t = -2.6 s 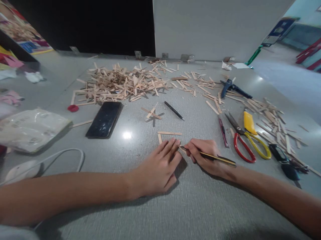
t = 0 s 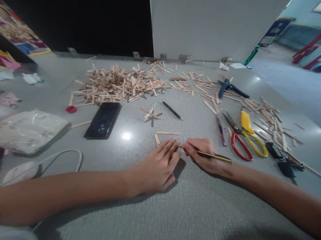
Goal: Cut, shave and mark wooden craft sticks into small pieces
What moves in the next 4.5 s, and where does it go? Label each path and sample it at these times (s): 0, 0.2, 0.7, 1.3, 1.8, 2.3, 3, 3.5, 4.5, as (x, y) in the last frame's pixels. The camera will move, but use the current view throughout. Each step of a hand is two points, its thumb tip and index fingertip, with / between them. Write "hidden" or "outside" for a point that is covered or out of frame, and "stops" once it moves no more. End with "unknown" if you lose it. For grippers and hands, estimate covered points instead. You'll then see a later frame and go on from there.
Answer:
gold-handled craft knife: (207, 154) (206, 154) (207, 158) (210, 155) (213, 162) (210, 156) (209, 156) (211, 160) (214, 167)
left hand: (173, 173)/(178, 155) (174, 172)/(176, 154) (175, 172)/(177, 152) (175, 170)/(176, 153) (176, 172)/(178, 155) (175, 171)/(177, 155) (174, 171)/(178, 155) (175, 171)/(177, 153) (172, 161)/(184, 146)
right hand: (183, 143)/(190, 157) (183, 144)/(191, 157) (185, 147)/(192, 159) (188, 145)/(194, 160) (192, 149)/(190, 160) (188, 146)/(189, 158) (186, 146)/(192, 159) (186, 148)/(194, 161) (193, 157)/(190, 160)

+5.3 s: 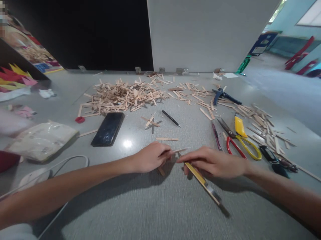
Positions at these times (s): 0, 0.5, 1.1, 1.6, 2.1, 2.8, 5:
gold-handled craft knife: (200, 178) (199, 162) (191, 151) (187, 155) (187, 156) (187, 157) (150, 231)
right hand: (188, 164)/(176, 168) (187, 159)/(195, 171) (206, 156)/(191, 157) (203, 157)/(188, 157) (203, 156)/(187, 155) (203, 157)/(187, 158) outside/(132, 232)

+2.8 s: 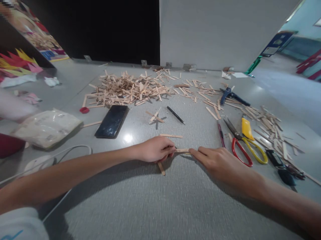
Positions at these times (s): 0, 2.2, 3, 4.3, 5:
gold-handled craft knife: (191, 155) (154, 227) (191, 157) stops
right hand: (208, 156)/(191, 156) outside/(136, 226) (202, 158)/(188, 153) (206, 157)/(189, 152) (207, 157)/(189, 152)

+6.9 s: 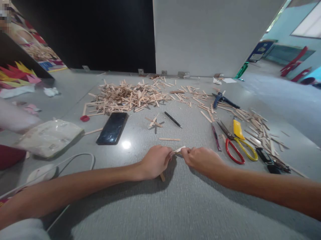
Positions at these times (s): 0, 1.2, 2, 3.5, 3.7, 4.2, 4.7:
gold-handled craft knife: (181, 155) (190, 140) (191, 152) (186, 158) (190, 157) (192, 146) (187, 146)
wooden craft stick: (178, 150) (176, 126) (185, 139) (185, 137) (186, 135) (178, 133) (176, 132)
left hand: (169, 153)/(169, 163) (169, 133)/(164, 146) (166, 151)/(171, 160) (170, 147)/(171, 157) (170, 143)/(171, 153) (171, 132)/(166, 150) (174, 143)/(171, 155)
right hand: (191, 154)/(188, 156) (205, 144)/(202, 150) (190, 164)/(203, 174) (171, 170)/(177, 172) (181, 172)/(177, 166) (199, 155)/(189, 150) (192, 154)/(189, 166)

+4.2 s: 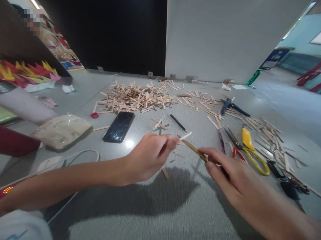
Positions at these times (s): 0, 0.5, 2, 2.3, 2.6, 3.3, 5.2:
gold-handled craft knife: (197, 151) (192, 151) (186, 157) stops
wooden craft stick: (183, 137) (181, 135) (186, 146) stops
left hand: (176, 136)/(169, 154) (178, 147)/(175, 160) (169, 157)/(173, 166) (166, 163)/(173, 166) (168, 161)/(174, 168) (171, 161)/(173, 166) (171, 164)/(175, 166)
right hand: (203, 162)/(193, 156) (196, 161)/(192, 172) (177, 163)/(189, 178) (183, 164)/(190, 179) (176, 168)/(187, 182) (181, 163)/(188, 176) (177, 167)/(188, 175)

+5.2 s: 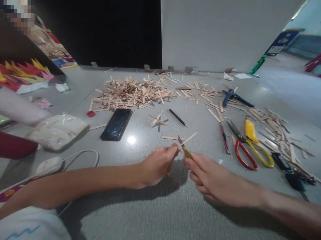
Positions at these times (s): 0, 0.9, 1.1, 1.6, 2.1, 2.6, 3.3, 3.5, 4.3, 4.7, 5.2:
gold-handled craft knife: (186, 151) (193, 154) (193, 151) (194, 149) (190, 164) (196, 164) (222, 146) (222, 144) (217, 132) (217, 132) (220, 137)
wooden craft stick: (187, 140) (189, 138) (188, 135) (189, 135) (186, 154) (186, 157) (176, 144) (178, 142) (194, 142) (193, 143) (196, 155)
left hand: (171, 160)/(175, 162) (179, 152)/(175, 164) (180, 151)/(173, 164) (181, 148)/(176, 161) (192, 173)/(195, 150) (191, 176)/(187, 161) (185, 159)/(181, 146) (187, 139)/(180, 140) (198, 150)/(194, 141) (183, 146)/(191, 147) (188, 160)/(195, 157)
right hand: (177, 164)/(189, 171) (180, 164)/(190, 169) (187, 160)/(195, 168) (193, 156)/(195, 169) (195, 171)/(190, 179) (198, 165)/(213, 184) (221, 143)/(243, 162) unknown

